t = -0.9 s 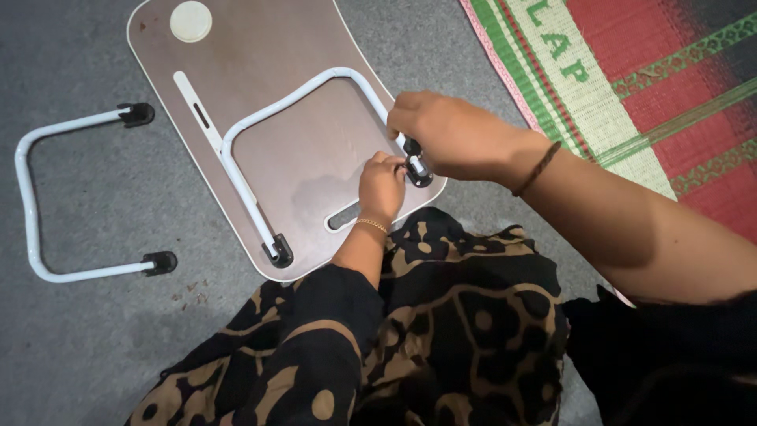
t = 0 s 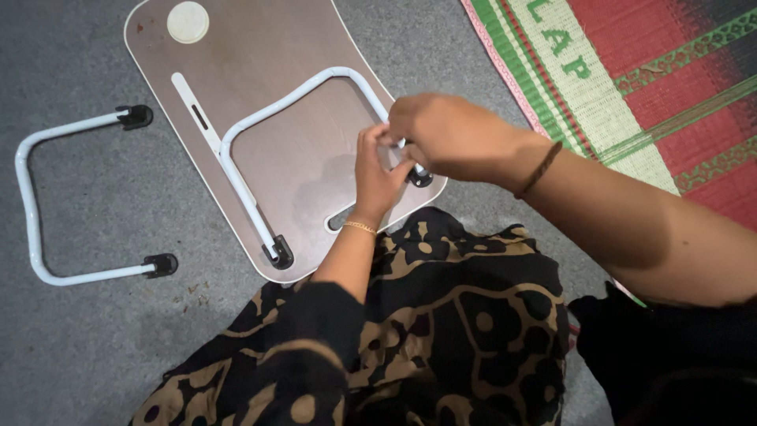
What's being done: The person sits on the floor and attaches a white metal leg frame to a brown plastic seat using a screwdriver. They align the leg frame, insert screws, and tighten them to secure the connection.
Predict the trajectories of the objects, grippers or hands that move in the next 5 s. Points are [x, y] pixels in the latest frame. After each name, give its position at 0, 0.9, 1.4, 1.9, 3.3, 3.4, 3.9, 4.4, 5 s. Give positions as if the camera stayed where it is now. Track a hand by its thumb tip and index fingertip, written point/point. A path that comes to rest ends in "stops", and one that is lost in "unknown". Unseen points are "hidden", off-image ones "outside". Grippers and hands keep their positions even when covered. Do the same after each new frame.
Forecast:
black and green handled screwdriver: [414, 140] [434, 128] [418, 113] [463, 109] [445, 116] [444, 118] [444, 120] [440, 112] [444, 102]
left hand: [419, 160]/[394, 122] [438, 150]/[428, 115] [436, 124]/[400, 93] [430, 142]/[430, 103] [430, 131]/[433, 113] [430, 134]/[433, 114] [427, 132]/[431, 114] [426, 132]/[427, 115] [428, 129]/[435, 114]
right hand: [420, 144]/[405, 136] [523, 50]/[493, 2] [406, 122]/[410, 95] [472, 91]/[477, 63] [444, 96]/[453, 72] [445, 96]/[452, 72] [440, 96]/[456, 78] [426, 92]/[454, 91] [428, 56]/[448, 96]

